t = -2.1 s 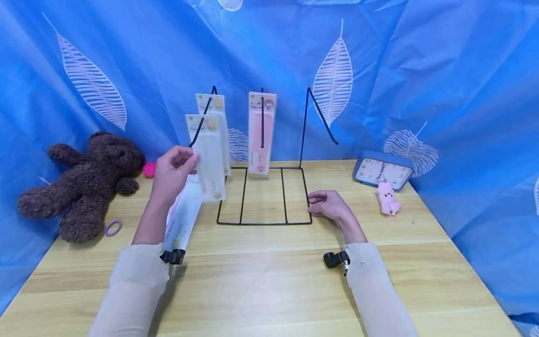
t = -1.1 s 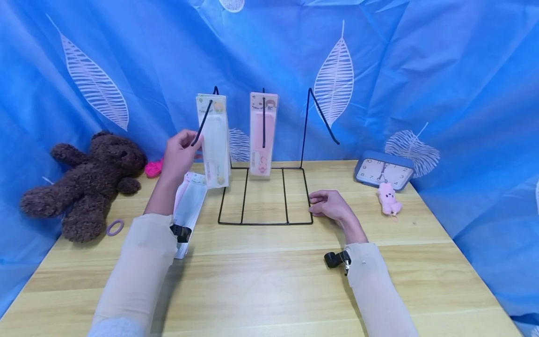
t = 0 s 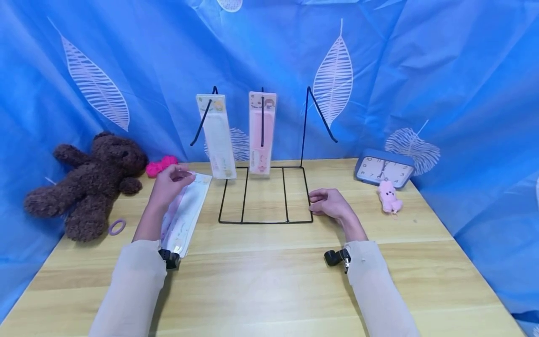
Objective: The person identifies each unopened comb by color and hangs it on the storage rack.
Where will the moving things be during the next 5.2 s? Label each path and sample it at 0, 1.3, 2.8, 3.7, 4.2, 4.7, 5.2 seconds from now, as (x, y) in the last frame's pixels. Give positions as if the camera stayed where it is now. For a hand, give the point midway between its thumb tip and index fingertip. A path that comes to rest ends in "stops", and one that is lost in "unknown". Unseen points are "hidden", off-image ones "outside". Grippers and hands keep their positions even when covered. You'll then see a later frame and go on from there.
pale green packaged comb: (186, 212) (180, 207) (169, 170) (170, 170) (176, 172) (192, 168) (207, 157)
left hand: (189, 172) (178, 186) (155, 154) (152, 162) (159, 164) (176, 158) (192, 151)

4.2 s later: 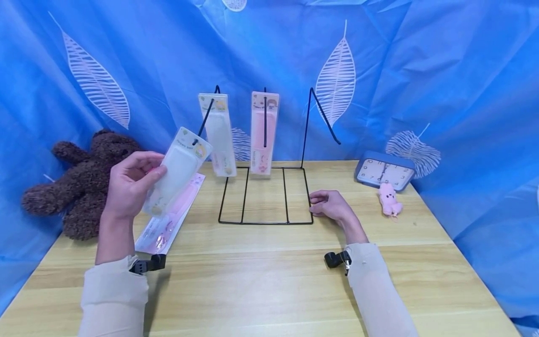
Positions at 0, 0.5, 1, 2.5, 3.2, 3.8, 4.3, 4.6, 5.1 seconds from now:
pale green packaged comb: (178, 171) (194, 167) (208, 157) (218, 140) stops
left hand: (160, 163) (177, 157) (193, 150) (203, 137) (189, 164) (180, 183) (176, 192) (173, 193) (166, 190)

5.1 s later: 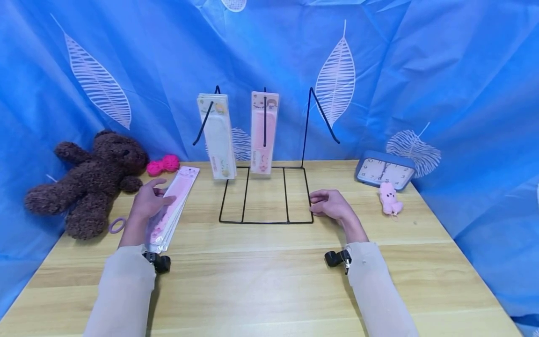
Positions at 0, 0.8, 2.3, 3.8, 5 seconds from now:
pink packaged comb: (173, 206) (164, 194) (197, 183) (228, 171) (253, 165)
left hand: (167, 190) (155, 180) (185, 178) (211, 168) (236, 162)

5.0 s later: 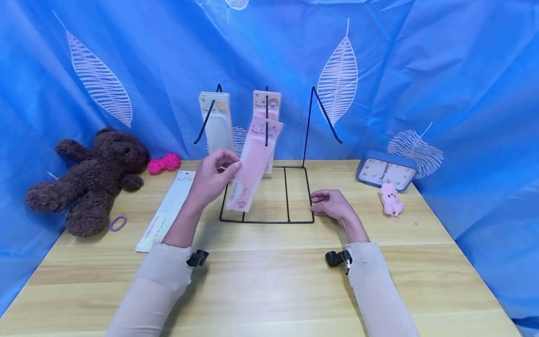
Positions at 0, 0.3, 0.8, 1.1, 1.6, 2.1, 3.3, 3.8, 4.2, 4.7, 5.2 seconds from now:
pink packaged comb: (254, 165) (261, 158) (266, 150) (266, 146) (266, 140) (265, 136) stops
left hand: (238, 162) (245, 159) (252, 151) (254, 146) (254, 141) (248, 153) (191, 176) (172, 187) (168, 196) (163, 199) (157, 188)

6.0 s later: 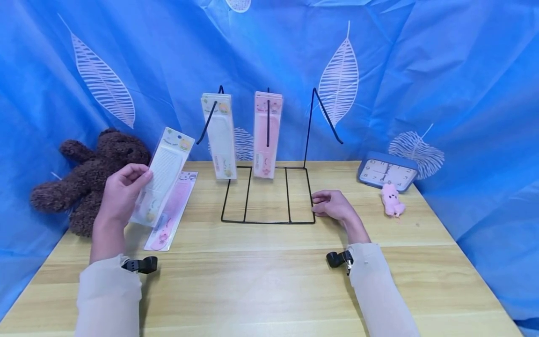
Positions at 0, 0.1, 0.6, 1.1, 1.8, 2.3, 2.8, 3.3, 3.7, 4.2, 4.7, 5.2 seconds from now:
pale green packaged comb: (163, 177) (163, 176) (169, 176) (175, 172) (198, 163) (212, 152) (217, 147) (221, 141) stops
left hand: (147, 172) (147, 172) (152, 173) (160, 168) (184, 161) (198, 151) (204, 147) (200, 151) (187, 165) (178, 181) (169, 194) (166, 197)

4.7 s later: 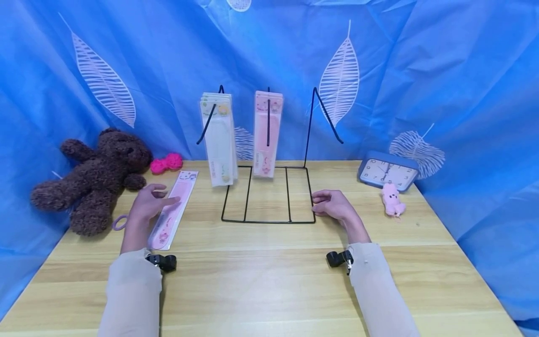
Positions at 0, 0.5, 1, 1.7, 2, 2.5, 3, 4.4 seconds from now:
pink packaged comb: (173, 210) (175, 209) (173, 209) (171, 205) (167, 201) (173, 191) hidden (237, 169)
left hand: (169, 193) (167, 196) (164, 196) (167, 191) (162, 187) (153, 181) (172, 178) (214, 166)

